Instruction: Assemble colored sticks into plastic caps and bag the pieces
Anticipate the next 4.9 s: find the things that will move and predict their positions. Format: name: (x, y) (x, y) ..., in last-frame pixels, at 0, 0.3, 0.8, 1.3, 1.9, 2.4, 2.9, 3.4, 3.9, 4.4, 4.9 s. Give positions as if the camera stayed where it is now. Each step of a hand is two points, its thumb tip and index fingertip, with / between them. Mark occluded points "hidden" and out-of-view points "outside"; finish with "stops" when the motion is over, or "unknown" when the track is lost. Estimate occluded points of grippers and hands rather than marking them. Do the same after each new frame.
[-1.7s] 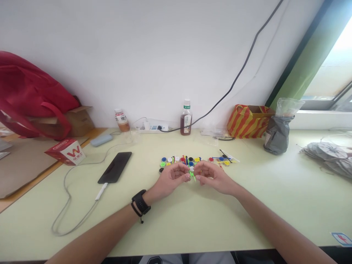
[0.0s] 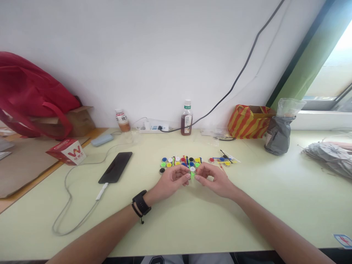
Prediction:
green cap with green stick: (193, 175) (193, 174) (193, 174) (203, 164) (229, 144) (218, 156) stops
red stick: (222, 168) (222, 168) (222, 168) (222, 168) (222, 168) (222, 168) (224, 171) (215, 162) (210, 155) (211, 157) (200, 159)
red cap: (212, 160) (212, 160) (212, 160) (212, 160) (212, 160) (212, 160) (212, 160) (212, 160) (212, 160) (210, 162) (201, 168)
left hand: (192, 176)/(191, 175) (192, 176)/(191, 175) (192, 176)/(192, 175) (195, 182)/(195, 172) (195, 185)/(196, 184) (195, 187)/(195, 186) (195, 189)/(195, 188) (195, 189)/(194, 189) (195, 190)/(195, 190) (195, 190)/(194, 190) (193, 181)/(194, 168)
right hand: (196, 177)/(200, 179) (197, 175)/(193, 169) (195, 177)/(197, 181) (205, 163)/(207, 168) (232, 145)/(232, 146) (219, 154)/(218, 156) (223, 167)/(225, 170) (220, 166)/(220, 168) (214, 160)/(210, 157) (213, 162)/(210, 163) (204, 168)/(201, 169)

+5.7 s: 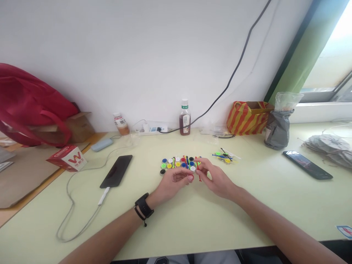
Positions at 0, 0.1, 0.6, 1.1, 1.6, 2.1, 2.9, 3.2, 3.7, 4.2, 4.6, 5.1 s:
red stick: (199, 173) (197, 171) (199, 173) (195, 173) (197, 178) (196, 178) (194, 179) (194, 183) (195, 179) (196, 182) stops
left hand: (193, 178)/(194, 177) (193, 178)/(194, 176) (193, 179)/(195, 173) (194, 180)/(196, 174) (194, 181)/(196, 176) (193, 181)/(196, 176) (195, 185)/(192, 182) (195, 182)/(194, 178) (192, 178)/(189, 174) (193, 180)/(191, 175) stops
right hand: (200, 173)/(194, 163) (200, 173)/(195, 157) (199, 174)/(195, 176) (201, 175)/(194, 171) (200, 183)/(194, 179) (199, 183)/(192, 180) (198, 178)/(195, 173) (199, 173)/(195, 164) (200, 174)/(195, 159) (194, 179)/(197, 182) (195, 179)/(198, 183) (195, 177)/(202, 185)

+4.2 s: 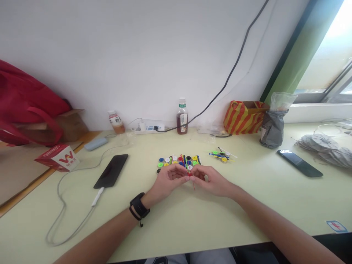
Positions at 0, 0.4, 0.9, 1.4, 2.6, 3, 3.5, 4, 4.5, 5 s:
red stick: (193, 181) (193, 182) (193, 182) (194, 192) (194, 192) (194, 192) (190, 193) (191, 190) (191, 191) (189, 191)
red cap: (190, 175) (190, 175) (191, 176) (193, 189) (192, 188) stops
left hand: (189, 179)/(188, 175) (190, 180)/(188, 175) (191, 180)/(191, 178) (194, 188)/(191, 187) (193, 182)/(189, 184) (193, 182)/(188, 184) (193, 183)/(189, 185) stops
right hand: (191, 179)/(194, 182) (192, 178)/(195, 183) (192, 177)/(199, 184) (193, 187)/(202, 189) (192, 181)/(202, 187) (191, 181)/(200, 190) (190, 181)/(201, 192) (192, 180)/(200, 188) stops

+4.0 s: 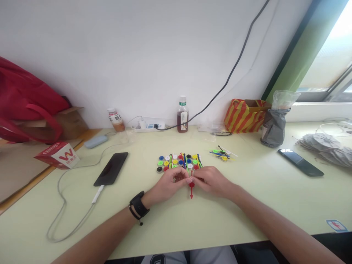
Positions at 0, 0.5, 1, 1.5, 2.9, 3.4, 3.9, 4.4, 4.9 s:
red stick: (191, 188) (191, 189) (189, 190) (187, 191) (212, 154) (212, 153) (212, 153) stops
red cap: (191, 185) (191, 185) (190, 185) (190, 187) hidden hidden hidden hidden (216, 156)
left hand: (193, 180)/(189, 184) (193, 181)/(188, 184) (193, 180)/(189, 185) (190, 176)/(190, 178) (191, 183)/(190, 184) (190, 186)/(188, 188) (189, 190)/(187, 192) (186, 196)/(187, 195) (194, 192)/(191, 194)
right hand: (192, 178)/(200, 186) (191, 180)/(201, 187) (192, 178)/(201, 187) (192, 190)/(189, 192) (214, 155)/(214, 154) (214, 154)/(214, 148) (213, 155)/(213, 149) (213, 156)/(211, 151) (211, 157)/(210, 151)

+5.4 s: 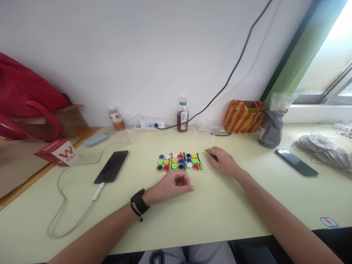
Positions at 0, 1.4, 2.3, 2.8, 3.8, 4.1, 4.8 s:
bunch of blue, yellow, black and white caps with sticks: (215, 158) (218, 164) (218, 161) stops
small clear plastic bag: (205, 128) (205, 128) (191, 123) (182, 130) (182, 128) (179, 138) (183, 135)
left hand: (195, 189)/(189, 189) (192, 177)/(190, 180) (181, 133)/(179, 125) (180, 134)/(179, 131) (176, 135)/(176, 133) (177, 132)/(177, 137) (175, 130)/(173, 135)
right hand: (211, 156)/(206, 152) (212, 152)/(211, 149) (199, 123)/(201, 119) (184, 131)/(187, 136) (190, 129)/(198, 120) (189, 128)/(190, 128) (193, 130)/(196, 127)

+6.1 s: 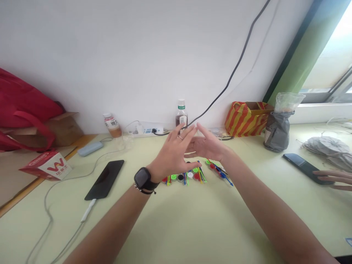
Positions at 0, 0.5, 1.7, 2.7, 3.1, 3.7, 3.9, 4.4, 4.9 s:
green cap with green stick: (208, 163) (208, 163) (214, 134) (201, 133) (196, 140) (188, 149) (184, 154) (185, 152) (183, 149)
red stick: (212, 165) (212, 165) (203, 136) hidden hidden hidden hidden hidden hidden
red cap: (212, 166) (212, 166) (207, 134) hidden hidden hidden hidden hidden hidden
small clear plastic bag: (194, 145) (191, 141) (188, 150) (193, 150) (192, 148) (191, 148) (191, 146) (196, 141) (196, 145)
left hand: (201, 165)/(201, 130) (182, 155)/(179, 130) (184, 163)/(186, 144) (189, 160)/(197, 147) (189, 159)/(197, 147) (189, 158)/(196, 146) (188, 154)/(193, 142) (187, 143)/(192, 151) (193, 153)/(189, 146)
right hand: (197, 123)/(178, 145) (199, 136)/(202, 139) (212, 128)/(215, 126) (200, 124)/(203, 126) unknown

